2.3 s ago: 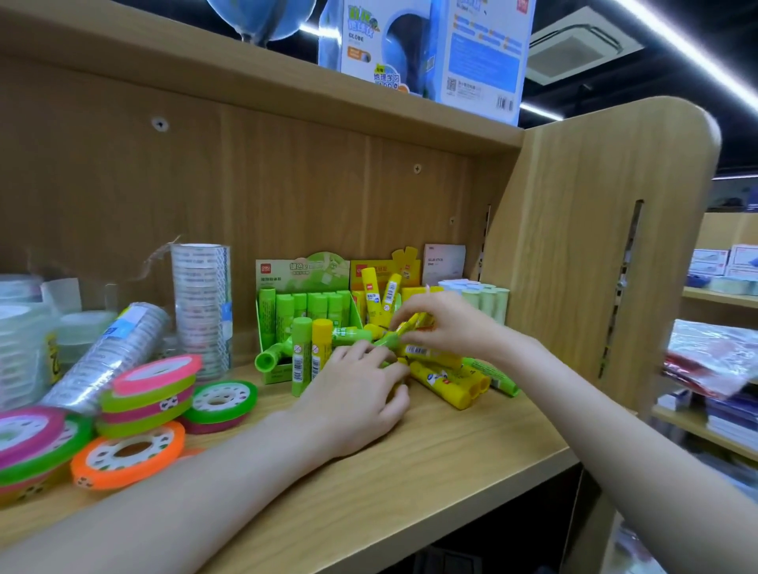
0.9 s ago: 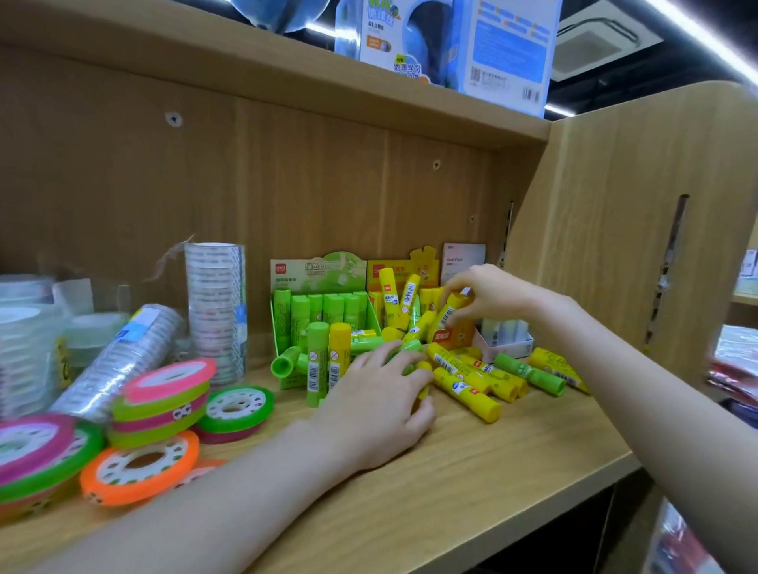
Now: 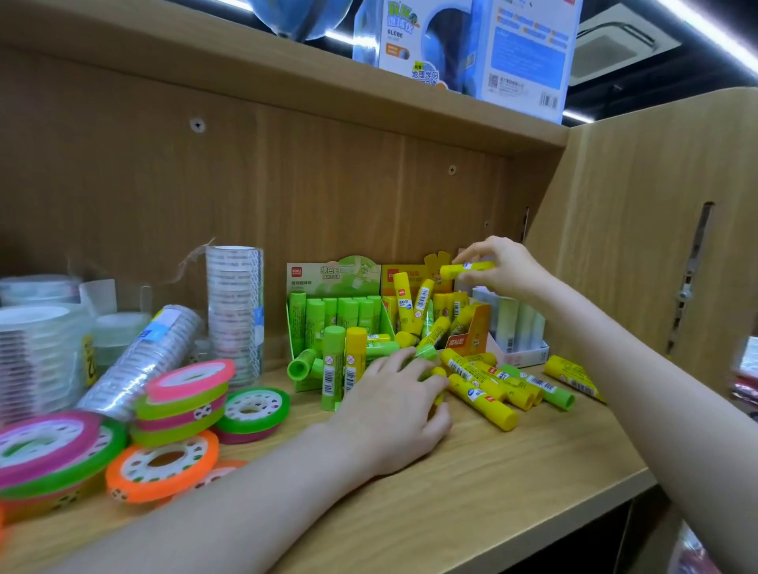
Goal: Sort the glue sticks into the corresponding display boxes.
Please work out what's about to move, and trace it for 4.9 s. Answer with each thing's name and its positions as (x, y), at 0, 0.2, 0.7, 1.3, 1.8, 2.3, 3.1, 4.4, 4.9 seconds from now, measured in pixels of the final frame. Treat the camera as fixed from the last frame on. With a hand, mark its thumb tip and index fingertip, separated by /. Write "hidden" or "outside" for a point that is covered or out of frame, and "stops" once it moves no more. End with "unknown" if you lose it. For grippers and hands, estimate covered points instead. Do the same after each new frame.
yellow glue stick: (467, 270) (463, 277) (457, 271) (466, 315) (464, 314) (465, 316) (482, 262) hidden hidden
yellow glue stick: hidden hidden hidden (442, 333) (442, 333) (442, 333) (442, 333) (443, 329) (452, 311)
right hand: (457, 272)/(454, 260) (462, 279)/(463, 265) (459, 273)/(453, 249) (454, 297)/(456, 299) (463, 282)/(465, 292) (486, 285)/(466, 286) (469, 259)/(484, 243) (429, 330)/(427, 317) (452, 307)/(450, 293)

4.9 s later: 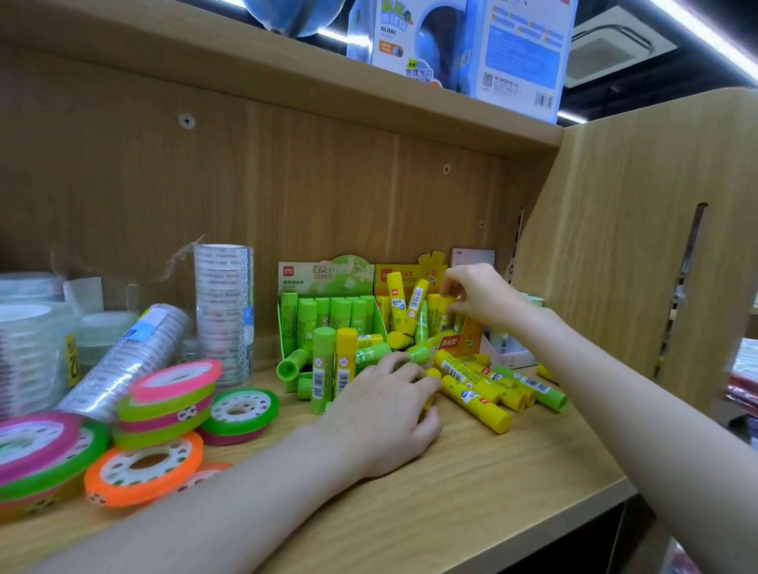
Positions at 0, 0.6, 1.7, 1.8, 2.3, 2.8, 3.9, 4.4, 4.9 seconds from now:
yellow glue stick: hidden hidden (479, 286) (475, 294) (455, 306) (454, 310) hidden hidden hidden
yellow glue stick: hidden hidden (508, 387) (508, 387) (508, 387) (508, 387) (495, 328) (466, 277) (471, 318)
left hand: (440, 409)/(445, 378) (440, 406)/(443, 377) (442, 409)/(446, 377) (441, 411)/(446, 378) (441, 410)/(446, 377) (443, 405)/(443, 378) (444, 400)/(461, 366) stops
right hand: (446, 307)/(444, 293) (453, 284)/(433, 286) (458, 272)/(469, 258) (452, 295)/(468, 278) (443, 308)/(450, 297) (442, 306)/(449, 302) (497, 332)/(478, 301) (459, 282)/(471, 253) (452, 304)/(464, 306)

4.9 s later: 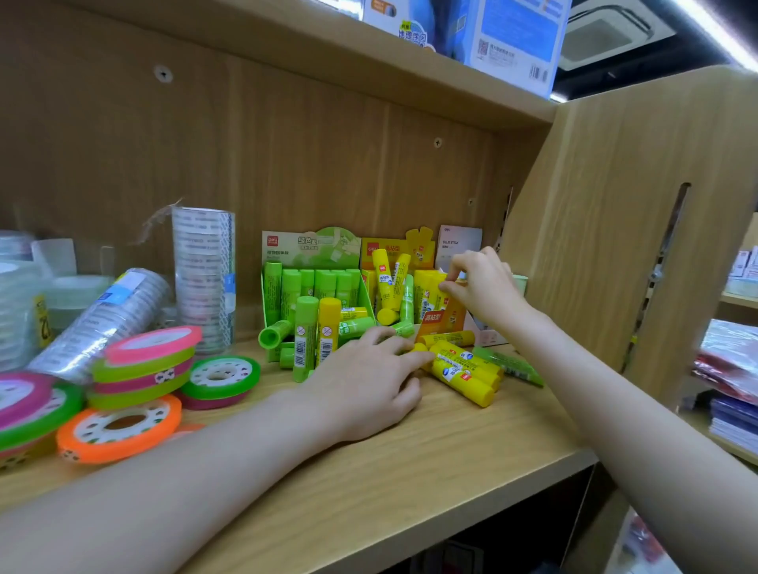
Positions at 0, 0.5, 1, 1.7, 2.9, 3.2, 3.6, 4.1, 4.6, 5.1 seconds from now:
green glue stick: (407, 301) (407, 301) (404, 243) (352, 312) stops
yellow glue stick: (400, 275) (400, 275) hidden hidden (397, 297) (392, 302) (422, 224) (414, 254) (405, 289) (407, 287)
left hand: (423, 371)/(442, 337) (422, 375)/(442, 341) (427, 372)/(442, 341) (421, 374)/(435, 348) (423, 373)/(430, 349) stops
right hand: (437, 280)/(449, 281) (407, 289)/(409, 270) (418, 226)/(432, 211) (381, 281)/(376, 247) (393, 303)/(379, 288) (394, 306)/(387, 290) (415, 225)/(407, 213) (407, 251)/(416, 217) (397, 268)/(404, 267) (405, 260)/(404, 264)

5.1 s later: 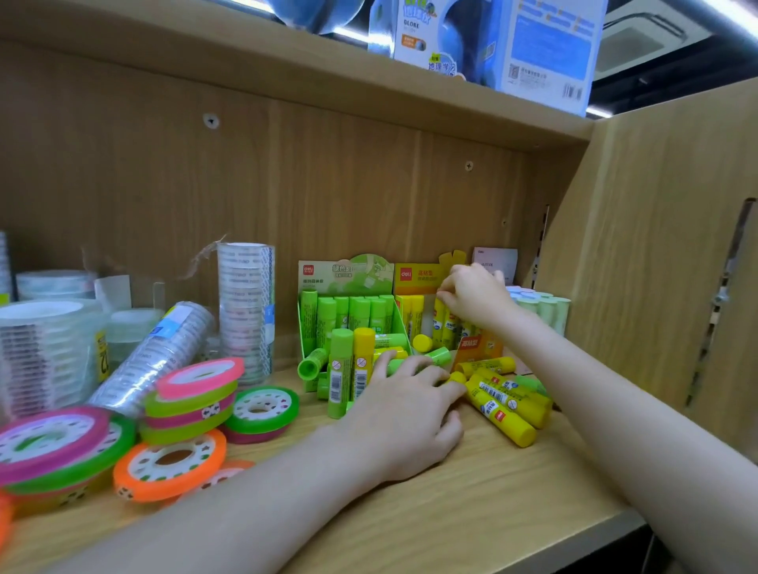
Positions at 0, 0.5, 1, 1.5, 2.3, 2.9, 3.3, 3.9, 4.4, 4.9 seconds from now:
yellow glue stick: (423, 343) (436, 316) (478, 314) hidden hidden hidden hidden hidden hidden hidden
yellow glue stick: (519, 393) (519, 393) (519, 393) (519, 393) (481, 306) (486, 304) (504, 325) (513, 293) (478, 317) hidden
left hand: (463, 406)/(466, 383) (465, 413)/(475, 383) (464, 410)/(474, 383) (462, 405)/(474, 379) (468, 406)/(493, 372) stops
right hand: (439, 285)/(437, 289) (430, 315)/(422, 299) (453, 304)/(462, 300) (515, 349)/(516, 353) (474, 293)/(474, 286) (490, 290)/(498, 276) (496, 307)/(515, 301) (512, 297)/(507, 288) (469, 307)/(480, 289) (506, 345)/(495, 343)

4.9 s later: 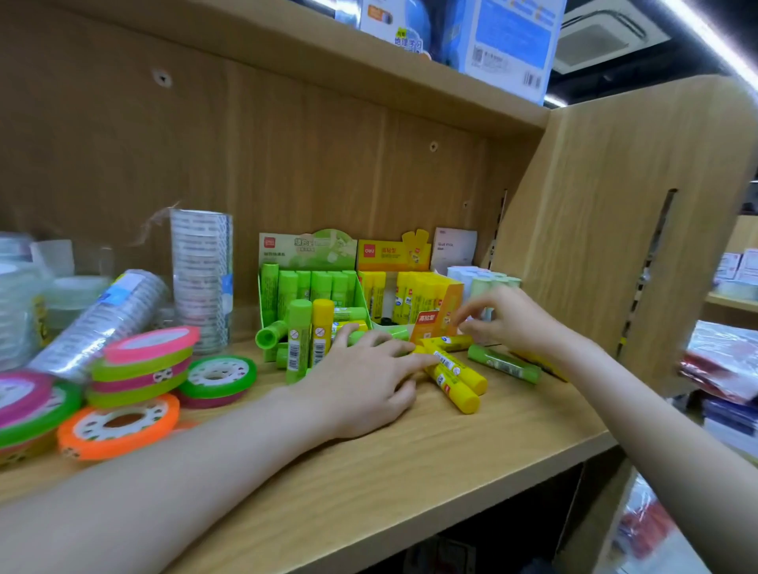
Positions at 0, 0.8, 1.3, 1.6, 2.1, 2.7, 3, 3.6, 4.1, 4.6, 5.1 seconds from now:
yellow glue stick: (447, 343) (446, 279) (395, 277) (391, 292) (403, 298) hidden hidden hidden hidden hidden hidden
yellow glue stick: (456, 369) (456, 369) (456, 369) (456, 369) (456, 369) (444, 352) (423, 272) (410, 295) hidden hidden hidden
yellow glue stick: (452, 388) (452, 388) (452, 388) (452, 388) (452, 388) (452, 388) (452, 388) (452, 388) (452, 387) (445, 270) (409, 299)
left hand: (419, 372)/(446, 344) (419, 372)/(446, 344) (417, 372)/(444, 344) (418, 372)/(444, 345) (419, 372)/(445, 345) (419, 372)/(446, 345) (419, 372)/(446, 345) (418, 370)/(444, 344) (419, 371)/(440, 346) (408, 369)/(425, 339) (408, 367)/(427, 338)
right hand: (460, 319)/(451, 318) (447, 286)/(435, 274) (390, 268)/(395, 246) (385, 277)/(392, 258) (412, 269)/(400, 250) (452, 358)/(453, 345) (423, 262)/(439, 249) (398, 271)/(398, 268) (439, 396)/(466, 380) (458, 268)/(464, 256) (399, 283)/(408, 278)

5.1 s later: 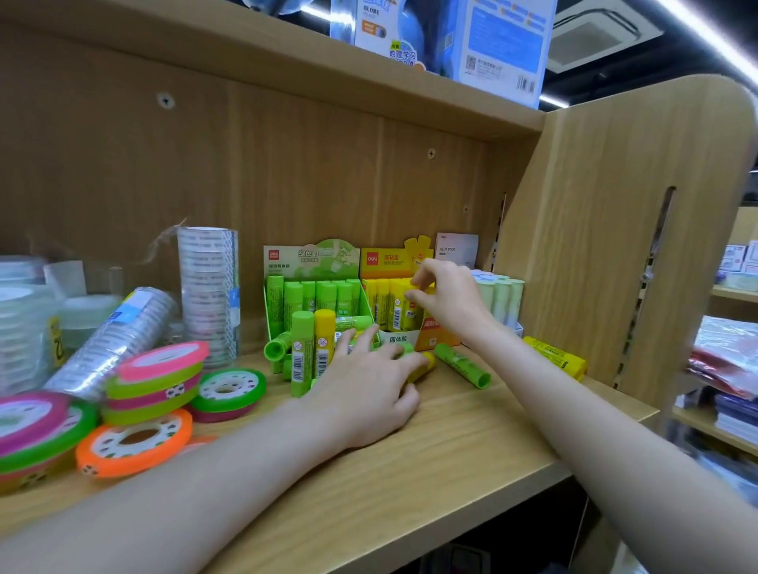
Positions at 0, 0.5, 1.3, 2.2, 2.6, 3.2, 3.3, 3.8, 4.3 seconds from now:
yellow glue stick: (557, 357) (557, 357) (536, 370) (460, 286) (428, 280) hidden hidden hidden hidden
yellow glue stick: hidden hidden (463, 363) (463, 363) (463, 363) (463, 363) (463, 363) (439, 279) (404, 305)
right hand: (403, 289)/(412, 284) (432, 290)/(420, 274) (501, 373)/(498, 352) (449, 290)/(438, 265) (419, 271)/(432, 245) (452, 306)/(446, 283) (455, 347)/(448, 327) (427, 279)/(431, 271) (382, 290)/(389, 277)

